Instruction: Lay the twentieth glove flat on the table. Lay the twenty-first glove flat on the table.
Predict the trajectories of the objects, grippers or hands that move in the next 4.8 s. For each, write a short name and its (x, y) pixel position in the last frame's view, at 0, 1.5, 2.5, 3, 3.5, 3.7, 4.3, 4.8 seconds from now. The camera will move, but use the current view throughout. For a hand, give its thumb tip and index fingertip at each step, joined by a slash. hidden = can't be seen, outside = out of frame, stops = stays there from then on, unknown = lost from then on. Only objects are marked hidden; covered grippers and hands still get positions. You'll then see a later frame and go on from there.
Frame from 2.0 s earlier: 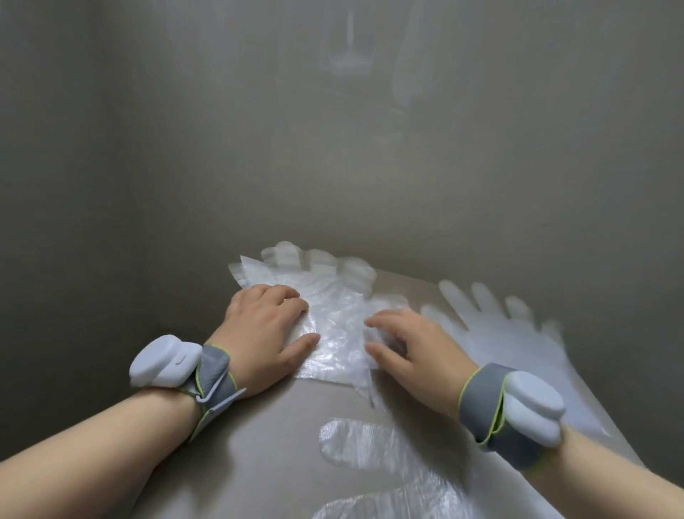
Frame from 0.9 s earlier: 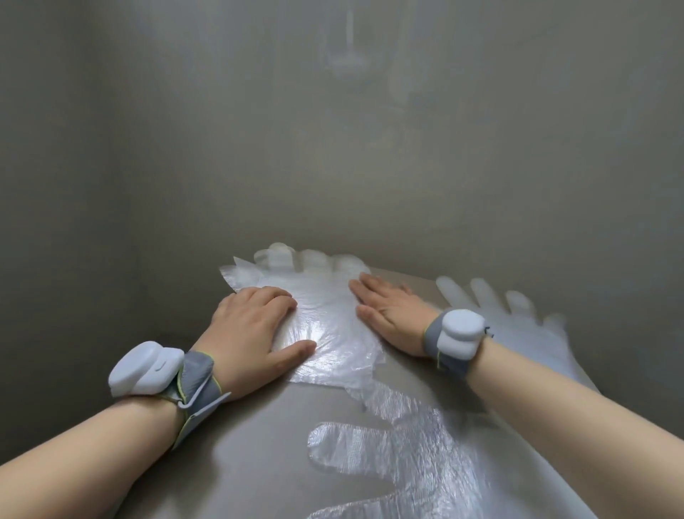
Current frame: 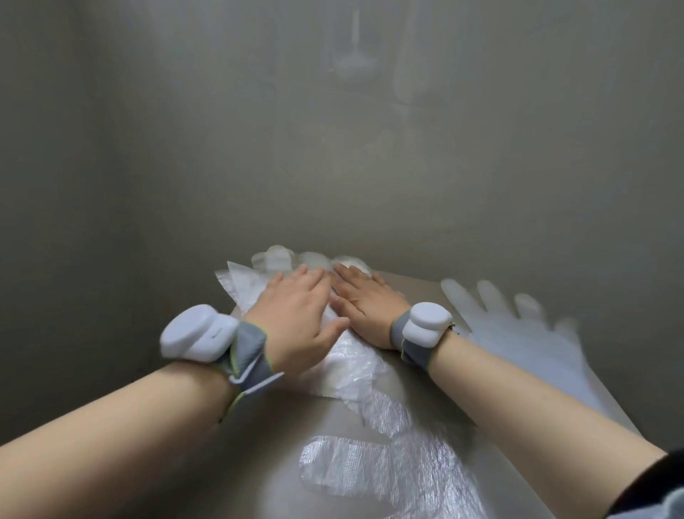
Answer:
clear disposable plastic glove: (329, 319) (352, 379) stops
left hand: (356, 315)/(332, 267) (330, 384)/(306, 283) outside/(422, 449) outside/(436, 517) outside outside outside unknown
right hand: (332, 296)/(326, 268) (395, 310)/(384, 266) outside/(530, 481) outside outside outside outside outside

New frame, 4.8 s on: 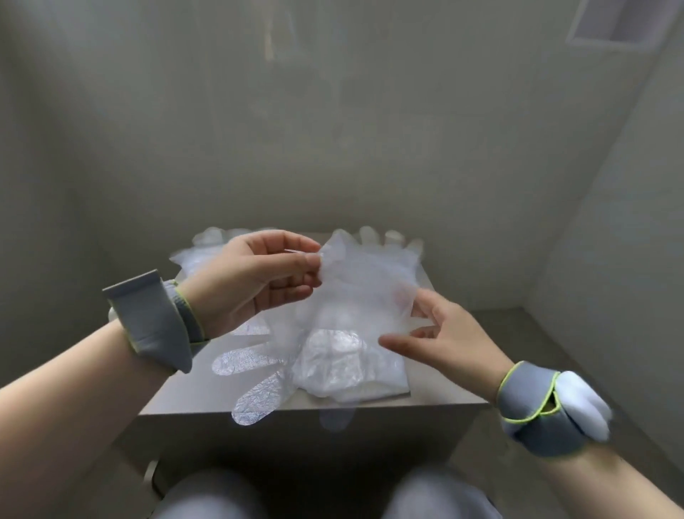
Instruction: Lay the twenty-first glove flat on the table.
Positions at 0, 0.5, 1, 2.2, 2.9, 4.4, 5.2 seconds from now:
clear disposable plastic glove: (358, 300) (354, 278) (405, 198) (373, 261) (373, 264) (381, 266) (379, 267)
left hand: (318, 265)/(324, 252) (285, 215)/(301, 224) (316, 186)/(326, 188) (355, 250)/(343, 236) (355, 262)/(338, 260) (364, 286)/(354, 270) (364, 286)/(353, 269)
right hand: (378, 335)/(385, 291) (395, 251)/(393, 262) (431, 165)/(429, 172) (392, 280)/(394, 290) (405, 275)/(405, 285) (422, 250)/(412, 240) (415, 251)/(428, 229)

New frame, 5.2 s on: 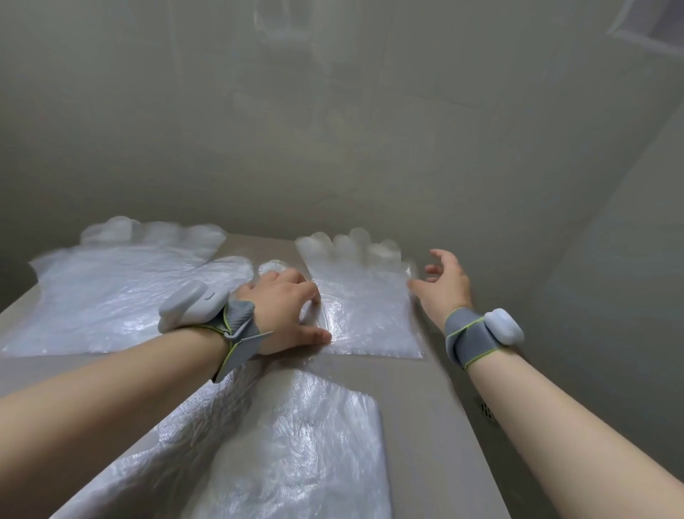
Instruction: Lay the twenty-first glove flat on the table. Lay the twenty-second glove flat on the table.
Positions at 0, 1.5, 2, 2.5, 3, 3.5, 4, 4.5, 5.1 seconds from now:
clear disposable plastic glove: (360, 300) (358, 300) (363, 302) (346, 298) (352, 304) (348, 295) (350, 302) stops
crinkled clear disposable plastic glove: (176, 439) (176, 439) (176, 439) (176, 439) (176, 439) (176, 439) (176, 439) (184, 455) outside
left hand: (336, 332)/(322, 301) (335, 331)/(322, 300) (336, 331)/(323, 299) (336, 331)/(320, 300) (334, 331)/(320, 302) (335, 319)/(316, 288) (291, 467)/(279, 392) outside/(286, 512) (164, 485)/(185, 500)
right hand: (410, 278)/(429, 249) (398, 272)/(409, 221) (415, 274)/(439, 246) (359, 286)/(348, 293) (371, 256)/(352, 238) (366, 308)/(361, 291) (395, 395)/(372, 390) outside (367, 518)/(377, 428)

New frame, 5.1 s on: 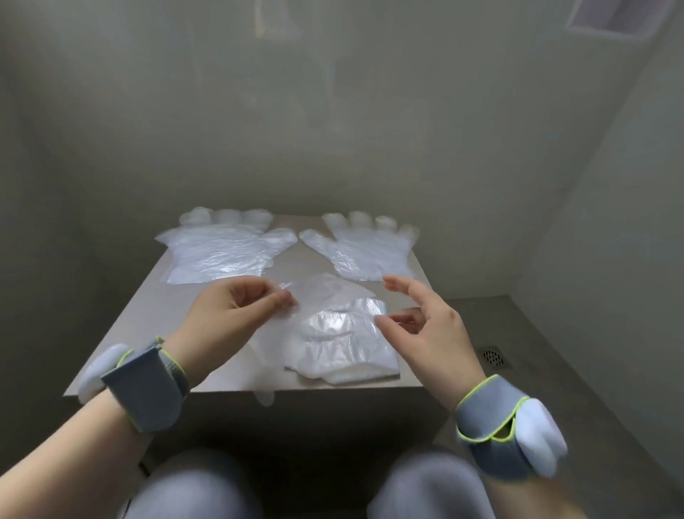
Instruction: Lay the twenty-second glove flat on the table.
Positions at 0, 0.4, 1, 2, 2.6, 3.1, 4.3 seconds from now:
crinkled clear disposable plastic glove: (299, 326) (285, 293) (260, 288) (241, 258) (241, 301) (247, 335) (274, 278)
left hand: (294, 294)/(300, 305) (216, 242)/(244, 279) (148, 240)/(153, 235) (162, 177)/(167, 177) (145, 273)/(150, 273) (138, 295)/(157, 309) (211, 192)/(230, 216)
right hand: (378, 317)/(380, 280) (309, 265)/(305, 271) (253, 217)/(253, 226) (294, 242)/(296, 217) (217, 347)/(240, 260) (277, 293)/(269, 296) (237, 240)/(243, 211)

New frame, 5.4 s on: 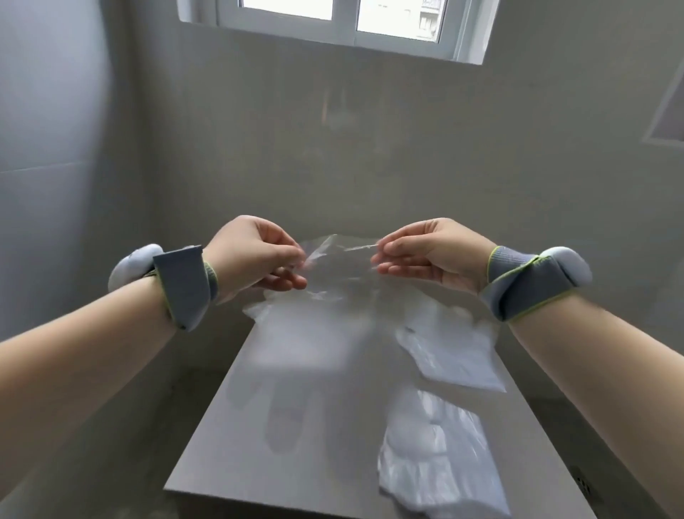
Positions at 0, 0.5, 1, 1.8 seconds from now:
crinkled clear disposable plastic glove: (333, 326) (315, 230) (304, 285) (299, 326)
left hand: (300, 257)/(301, 263) (282, 183)/(283, 193) (279, 308)/(279, 312) (274, 341)/(267, 350)
right hand: (383, 250)/(373, 249) (348, 187)/(344, 184) (337, 321)/(331, 319) (336, 349)/(329, 349)

